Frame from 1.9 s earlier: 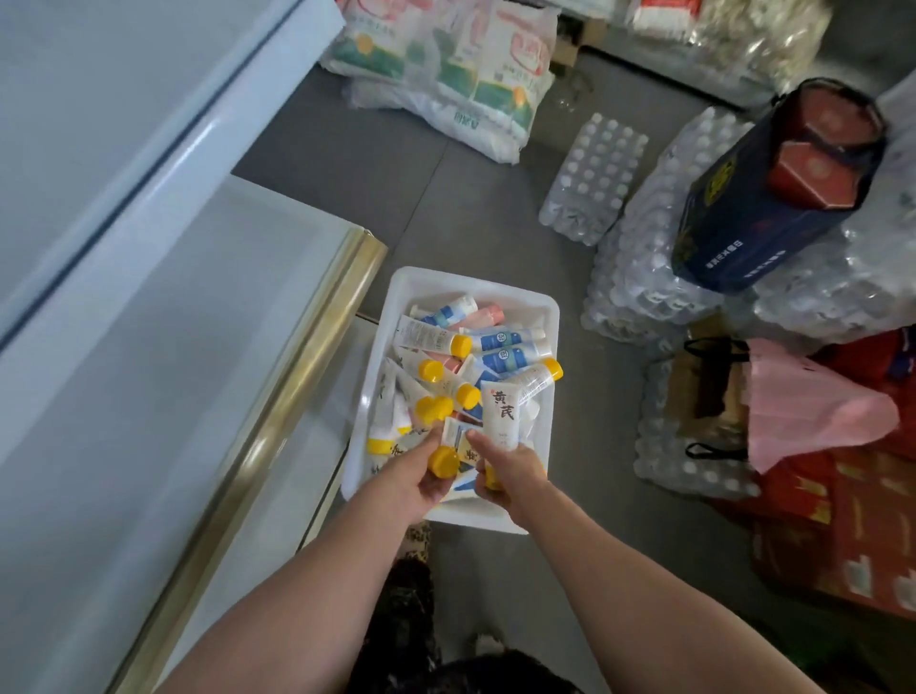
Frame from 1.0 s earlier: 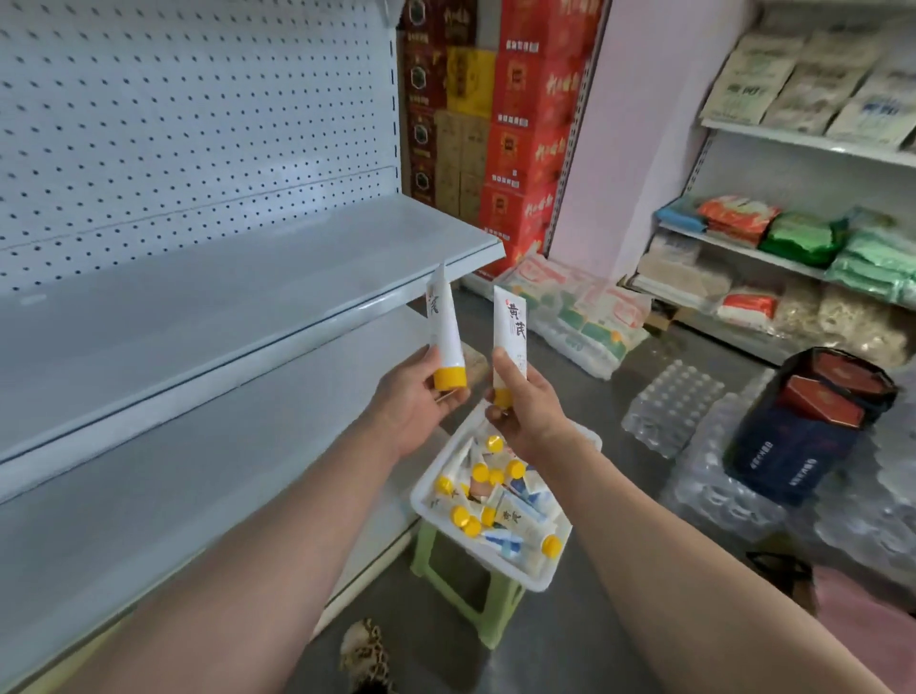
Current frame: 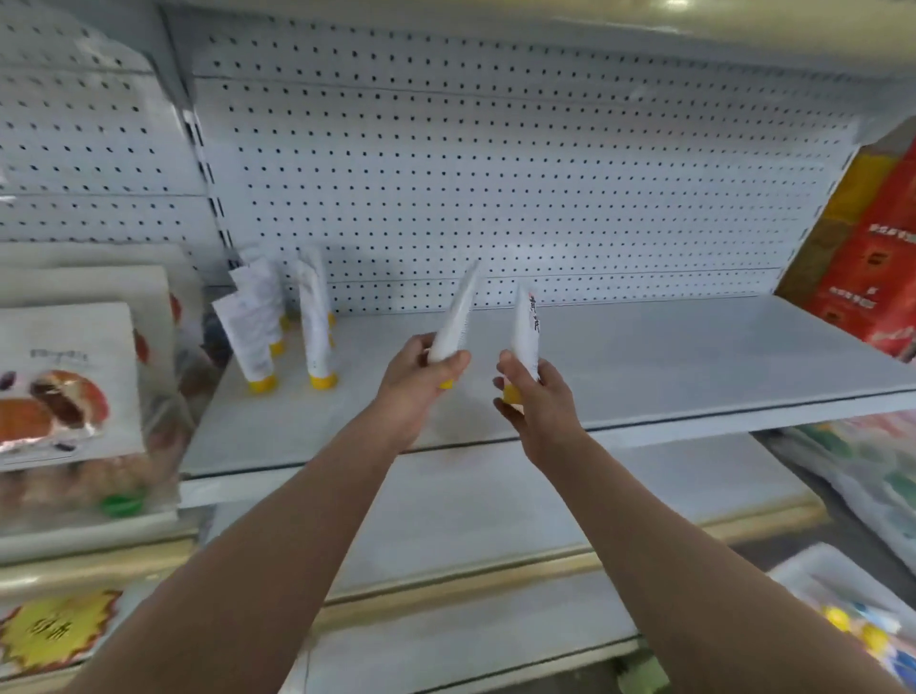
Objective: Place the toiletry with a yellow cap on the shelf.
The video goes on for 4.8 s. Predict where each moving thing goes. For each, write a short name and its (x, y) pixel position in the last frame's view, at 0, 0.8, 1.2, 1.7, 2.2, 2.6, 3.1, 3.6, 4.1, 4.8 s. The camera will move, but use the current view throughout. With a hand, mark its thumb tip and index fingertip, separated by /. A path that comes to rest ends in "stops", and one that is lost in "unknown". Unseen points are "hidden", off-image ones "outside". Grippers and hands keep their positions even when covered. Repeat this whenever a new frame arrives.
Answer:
white tube with yellow cap: (455, 326) (235, 360) (238, 379) (235, 381) (227, 379) (214, 388) stops
white tube with yellow cap: (522, 343) (324, 367) (324, 371) (321, 373) (319, 375) (310, 377) stops
left hand: (472, 355)/(453, 346) (257, 416)/(244, 394) (254, 423)/(232, 392) (252, 421)/(232, 395) (252, 421)/(210, 390) (313, 442)/(296, 451) (736, 493)/(718, 504) (881, 574)/(861, 580) (836, 578)/(819, 586) (816, 619)/(800, 636)
right hand: (500, 354)/(507, 358) (309, 402)/(326, 380) (315, 404)/(325, 385) (311, 409)/(321, 392) (308, 415)/(339, 382) (427, 425)/(439, 400) (776, 507)/(766, 509) outside (912, 631)/(911, 644) (843, 632)/(862, 666)

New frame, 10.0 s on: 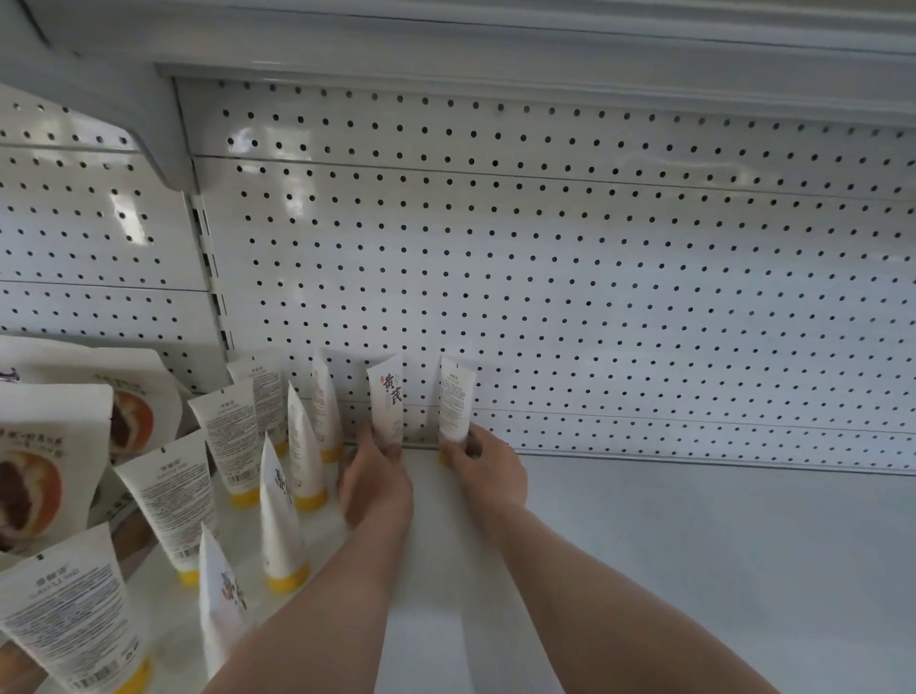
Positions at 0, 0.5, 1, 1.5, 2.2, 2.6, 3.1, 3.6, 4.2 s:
left hand: (390, 444)/(369, 424) (396, 445)/(357, 440) (617, 479)/(592, 476) outside outside outside outside outside outside
right hand: (445, 445)/(453, 442) (458, 440)/(483, 432) (713, 460)/(708, 467) outside outside outside outside outside outside

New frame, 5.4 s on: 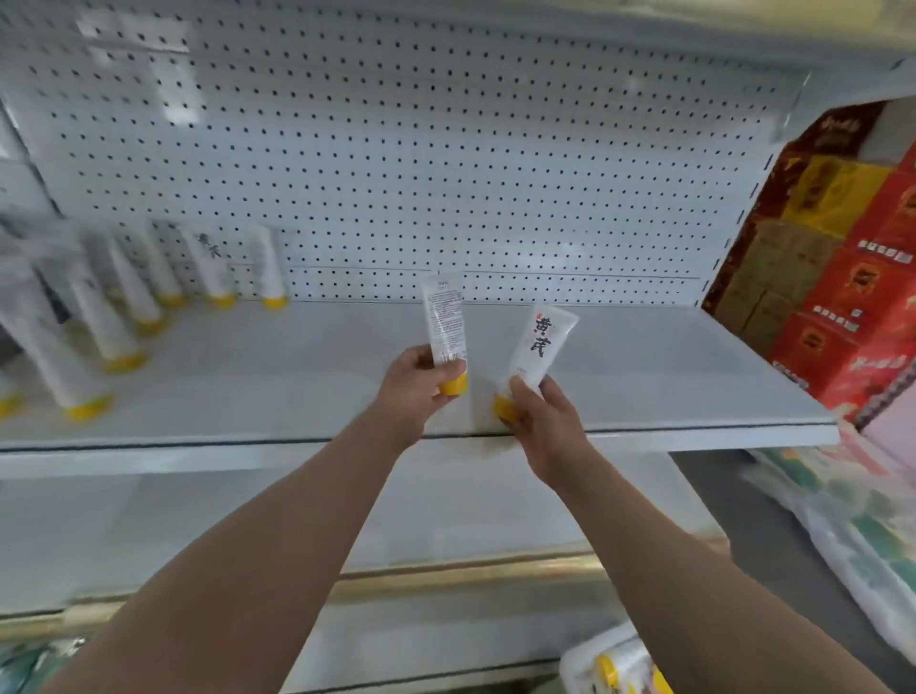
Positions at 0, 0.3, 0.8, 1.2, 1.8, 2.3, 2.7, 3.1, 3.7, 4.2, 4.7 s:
white tube with yellow cap: (447, 333) (262, 299) (186, 288) (184, 278) (183, 278) (182, 276) (176, 276) (169, 276) hidden hidden hidden
white tube with yellow cap: (535, 358) (356, 309) (289, 291) (300, 273) (310, 260) (308, 259) (307, 262) (307, 262) (307, 262) hidden hidden
left hand: (462, 367)/(453, 354) (283, 335)/(267, 324) (205, 315)/(184, 307) (202, 309)/(184, 299) (199, 307)/(186, 302) (198, 308)/(186, 307) (191, 311)/(180, 312) (212, 310)/(156, 315) (626, 442)/(615, 443) (687, 625)/(669, 626) (638, 680)/outside
right hand: (510, 383)/(506, 372) (337, 341)/(341, 334) (275, 317)/(293, 308) (299, 301)/(317, 294) (309, 289)/(321, 294) (305, 287)/(336, 279) (335, 293)/(368, 293) (366, 301)/(393, 307) (680, 438)/(681, 446) (774, 652)/(776, 668) outside

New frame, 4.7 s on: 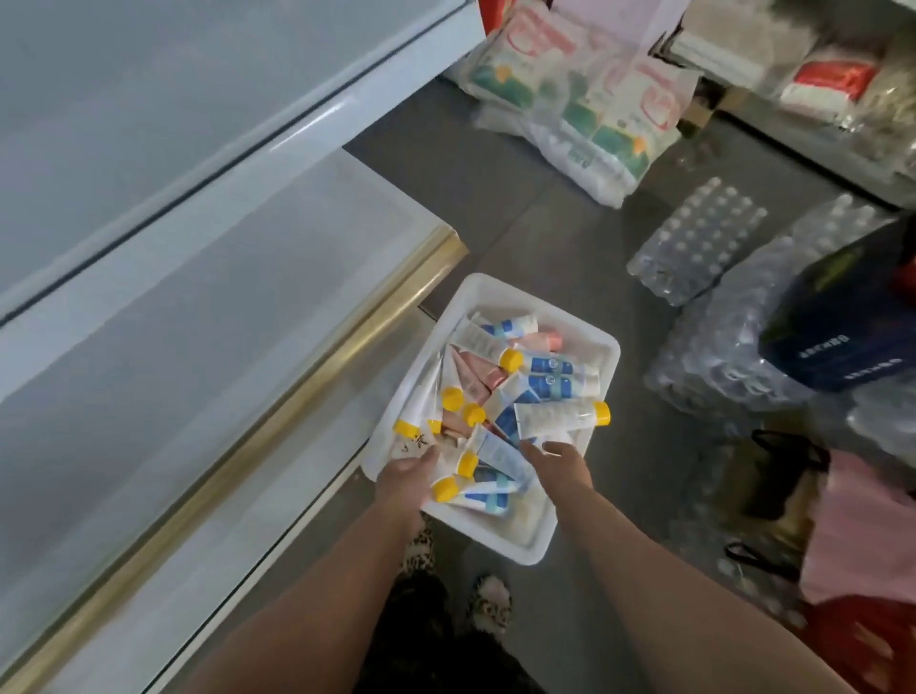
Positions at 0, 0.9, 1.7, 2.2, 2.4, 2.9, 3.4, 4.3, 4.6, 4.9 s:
white tube with yellow cap: (434, 468) (435, 452) (470, 427) (484, 422) (485, 420) (478, 406) (232, 319) hidden hidden hidden
white tube with yellow cap: (560, 416) (560, 416) (559, 413) (542, 409) (540, 414) (544, 399) (430, 260) hidden hidden hidden
blue and white tube with white cap: (501, 455) (479, 457) (493, 495) stops
left hand: (436, 444)/(438, 475) (465, 444)/(420, 464) (495, 436)/(479, 445) (513, 423)/(483, 438) (515, 421)/(484, 436) (487, 414)/(481, 407) (287, 321)/(307, 296) outside outside outside
right hand: (522, 437)/(538, 448) (481, 466)/(506, 481) (553, 414)/(558, 430) (557, 419)/(578, 409) (543, 430)/(562, 439) (532, 411)/(537, 422) (402, 285)/(409, 276) outside outside outside

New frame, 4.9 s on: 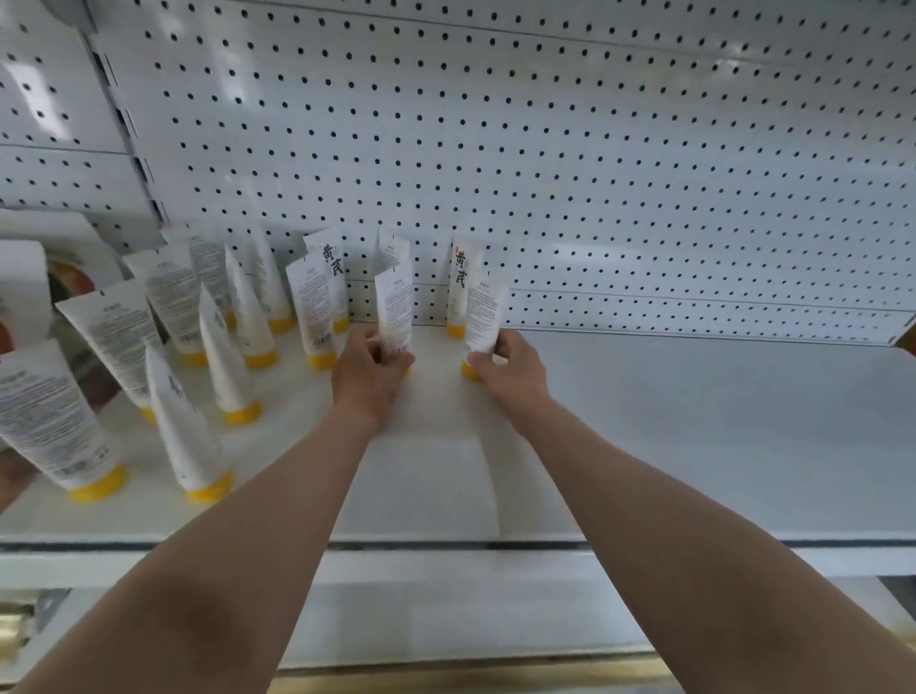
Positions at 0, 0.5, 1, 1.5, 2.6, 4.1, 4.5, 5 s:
white tube with yellow cap: (395, 315) (388, 303) (383, 304) (385, 304) (522, 384) hidden hidden hidden
white tube with yellow cap: (482, 323) (469, 305) (463, 309) (465, 311) (597, 370) hidden hidden hidden
left hand: (408, 355)/(386, 335) (406, 350)/(388, 341) (404, 350)/(387, 339) (406, 350)/(384, 335) outside outside outside outside
right hand: (473, 355)/(483, 337) (464, 347)/(472, 329) (460, 349)/(470, 333) (459, 354)/(472, 331) outside outside outside outside

